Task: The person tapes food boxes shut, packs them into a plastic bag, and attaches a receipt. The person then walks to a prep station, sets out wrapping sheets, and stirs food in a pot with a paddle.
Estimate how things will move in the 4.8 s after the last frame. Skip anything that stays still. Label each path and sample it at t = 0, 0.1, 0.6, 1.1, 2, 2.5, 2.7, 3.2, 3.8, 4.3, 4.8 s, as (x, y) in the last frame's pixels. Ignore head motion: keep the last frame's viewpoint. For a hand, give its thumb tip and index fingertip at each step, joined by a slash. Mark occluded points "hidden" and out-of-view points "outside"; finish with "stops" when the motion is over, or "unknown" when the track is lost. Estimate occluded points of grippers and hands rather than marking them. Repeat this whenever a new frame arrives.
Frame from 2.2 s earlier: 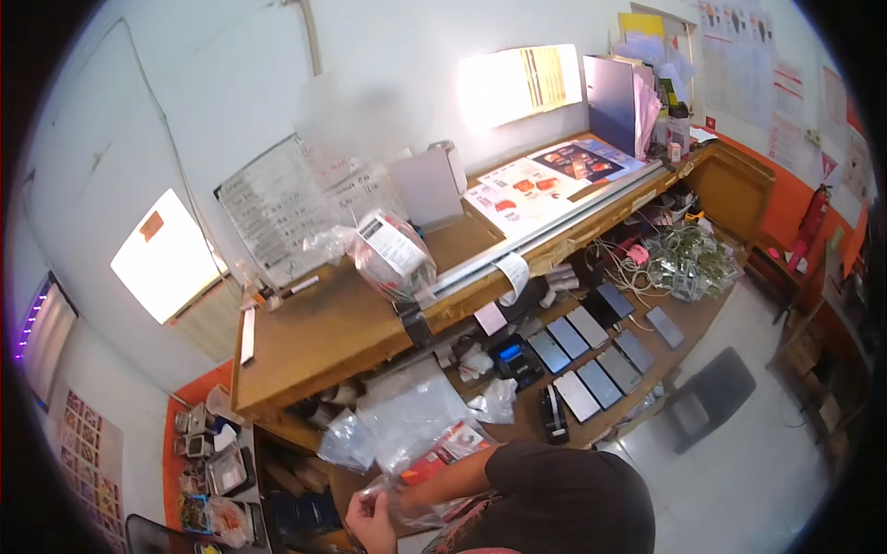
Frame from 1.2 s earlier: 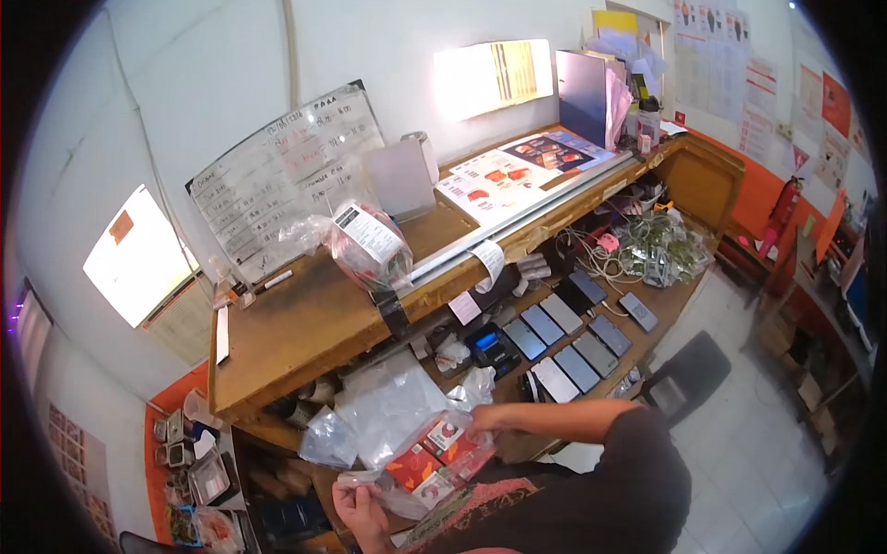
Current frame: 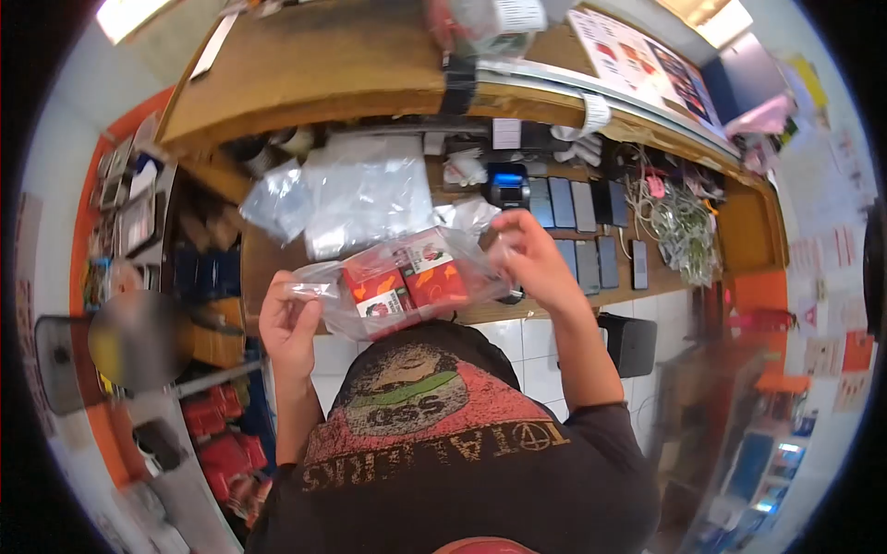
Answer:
clear plastic bag with red food boxes: (402, 283) (394, 279) (403, 276) (415, 278) (421, 277) (419, 278) (420, 277) (417, 276) (422, 277) (439, 286) (436, 283)
left hand: (317, 303)/(310, 290) (316, 310)/(304, 296) (403, 297)/(402, 288) (419, 319)/(408, 298) (429, 266)/(423, 262) (429, 267)/(429, 249) (428, 267)/(429, 250) (414, 270)/(414, 257) (419, 263)/(412, 272) (426, 282)/(423, 277) (414, 271)/(409, 264)
right hand: (503, 255)/(503, 228) (504, 275)/(501, 241) (392, 301)/(392, 259) (383, 292)/(373, 273) (450, 163)/(456, 163) (465, 154)/(468, 151) (467, 149)/(471, 148) (512, 161)/(509, 161) (490, 203)/(481, 202) (423, 265)/(417, 251) (408, 290)/(406, 268)

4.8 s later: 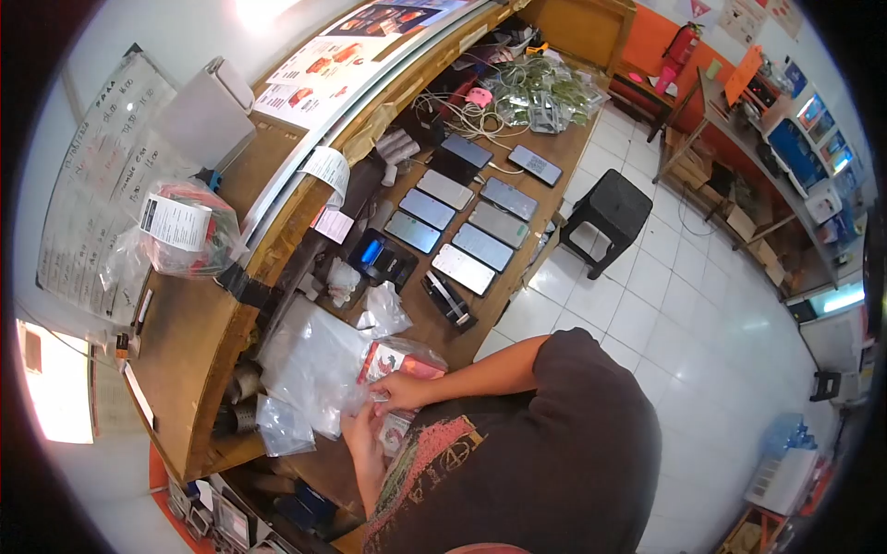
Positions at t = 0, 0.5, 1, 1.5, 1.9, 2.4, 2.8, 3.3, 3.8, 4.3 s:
left hand: (369, 402)/(365, 399) (364, 406)/(350, 404) (382, 422)/(379, 412) (381, 413)/(382, 406) (381, 407)/(383, 399) (377, 405)/(373, 399) (377, 405)/(372, 400) (377, 405)/(373, 400) (380, 407)/(373, 411) (373, 391)/(363, 382)
right hand: (385, 412)/(369, 401) (381, 407)/(376, 400) (372, 402)/(372, 399) (377, 389)/(377, 387) (384, 389)/(379, 380) (382, 392)/(375, 382) (380, 394)/(372, 384) (381, 393)/(372, 382) (378, 398)/(369, 390) (346, 180)/(355, 163)

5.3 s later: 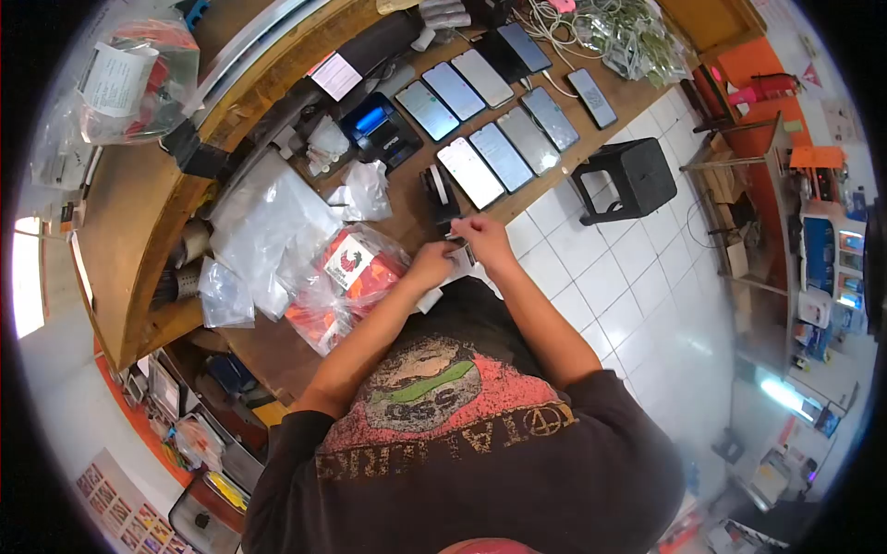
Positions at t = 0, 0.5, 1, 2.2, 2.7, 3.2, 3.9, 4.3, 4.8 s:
clear plastic bag with red food boxes: (341, 284) (341, 284) (341, 284) (354, 301) (337, 326) (93, 320) hidden hidden hidden
white paper receipt: (450, 270) (459, 275) (414, 293) (342, 353) (357, 378) (141, 289) hidden hidden hidden
dark translucent plastic lid: (198, 515) (198, 515) (198, 515) (198, 515) (198, 515) (198, 515) (203, 531) (228, 510) (244, 488)
left hand: (454, 263)/(459, 250) (461, 251)/(467, 261) (403, 287)/(403, 284) (298, 328)/(309, 308) (321, 381)/(313, 345) (91, 398)/(82, 365) outside (246, 539)/(243, 541) (291, 508)/(288, 509)
right hand: (453, 227)/(452, 235) (470, 294)/(474, 301) (437, 319)/(436, 319) (386, 323)/(376, 313) (369, 339)/(350, 327) (77, 381)/(71, 330) (240, 402)/(243, 397) (233, 490)/(234, 488) (281, 502)/(283, 500)

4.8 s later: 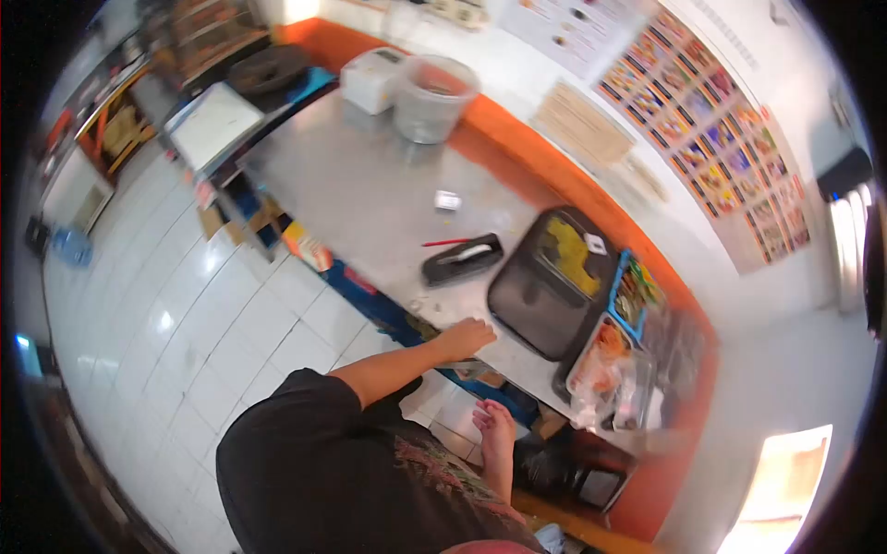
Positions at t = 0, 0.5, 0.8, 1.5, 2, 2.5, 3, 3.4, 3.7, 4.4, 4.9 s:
left hand: (478, 348)/(484, 341) (224, 441)/(224, 442) (213, 431)/(212, 429) (136, 401)/(138, 401) (91, 345)/(94, 346) (69, 301)/(71, 303) (59, 237)/(61, 237) (61, 225)/(63, 227) (73, 179)/(74, 181) (106, 89)/(108, 89) (116, 74)/(117, 74)
right hand: (492, 407)/(488, 402) (370, 403)/(368, 397) (229, 361)/(230, 358) (137, 256)/(142, 257) (68, 229)/(71, 231) (120, 235)/(124, 233) (96, 175)/(98, 177) (87, 150)/(89, 152) (98, 130)/(100, 133) (125, 72)/(126, 73) outside

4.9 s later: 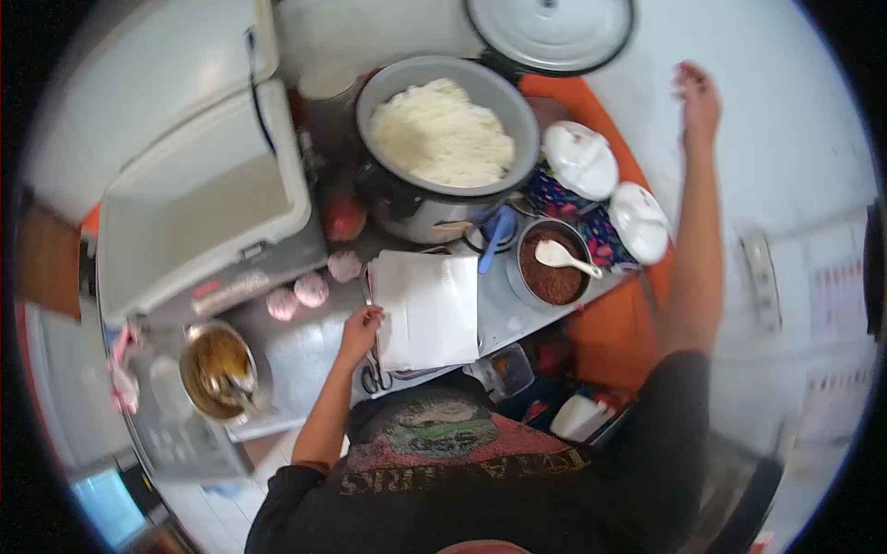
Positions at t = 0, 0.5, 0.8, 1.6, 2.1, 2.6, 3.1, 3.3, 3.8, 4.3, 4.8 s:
large rice cooker lid: (550, 21) (552, 22) (549, 20) (460, 124) (462, 134) stops
stack of white wrapping sheets: (427, 309) (427, 309) (427, 309) (427, 309) (427, 309) (427, 309) (427, 309) (427, 309) (422, 306) (466, 316) (522, 280)
pink printed rice wrapping papers: hidden hidden hidden hidden hidden hidden hidden hidden hidden (432, 283) (428, 305)
left hand: (379, 318)/(380, 311) (395, 335)/(381, 328) (439, 318)/(412, 295) (431, 317)/(417, 301) (416, 307)/(408, 301) (381, 273)/(375, 263) (386, 290)/(378, 276) (385, 290)/(376, 271) (396, 282)/(385, 277) (464, 319)/(456, 298) (408, 314)/(382, 304)
right hand: (678, 74)/(683, 65) (618, 7)/(632, 5) (620, 5)/(631, 2) (524, 162)/(504, 124) (453, 297)/(447, 288) (415, 307)/(408, 280) (404, 271)/(399, 256) (410, 273)/(403, 262) (449, 272)/(448, 259) (482, 297)/(497, 267) (537, 285)/(532, 277)

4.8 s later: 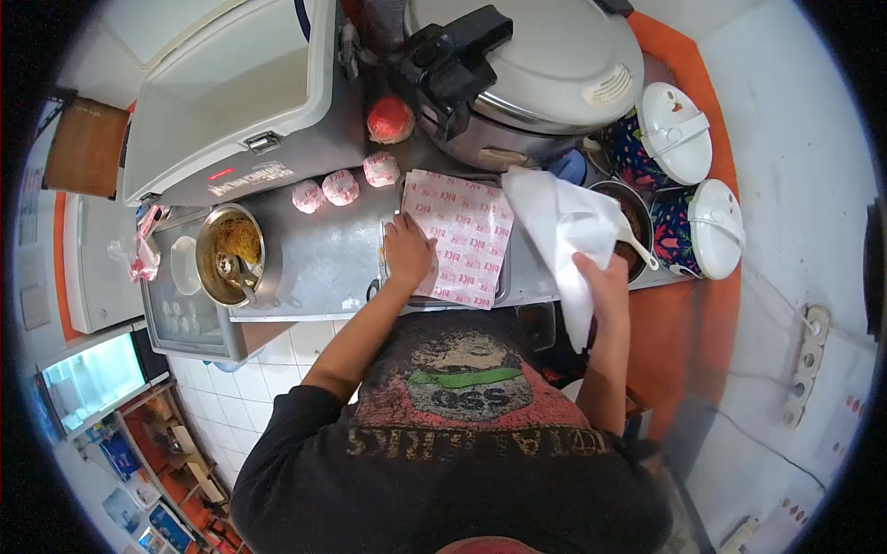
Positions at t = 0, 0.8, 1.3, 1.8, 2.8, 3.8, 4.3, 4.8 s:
stack of white wrapping sheets: (565, 242) (604, 239) (582, 237) (453, 237) hidden hidden hidden hidden
pink printed rice wrapping papers: (457, 235) (480, 250) (462, 249) (309, 287) (477, 239) (550, 232) stops
red plastic rice mold: (391, 119) (391, 119) (391, 119) (391, 119) (391, 119) (482, 213) (591, 261) (583, 259)
white rice paddle: (638, 247) (638, 247) (638, 247) (638, 247) (618, 227) (626, 213) (629, 205) (631, 198)
left hand: (432, 239)/(407, 221) (454, 248)/(421, 228) (430, 254)/(419, 236) (301, 298)/(284, 249) (473, 199)/(465, 182) (500, 225)/(479, 196) (601, 265)/(583, 227) (591, 263)/(570, 221)
right hand: (577, 256)/(576, 245) (624, 269)/(626, 258) (605, 252)/(604, 240) (496, 226)/(491, 213) (633, 251)/(638, 239) (625, 262)/(625, 263) (637, 231)/(637, 231) (640, 221)/(639, 222)

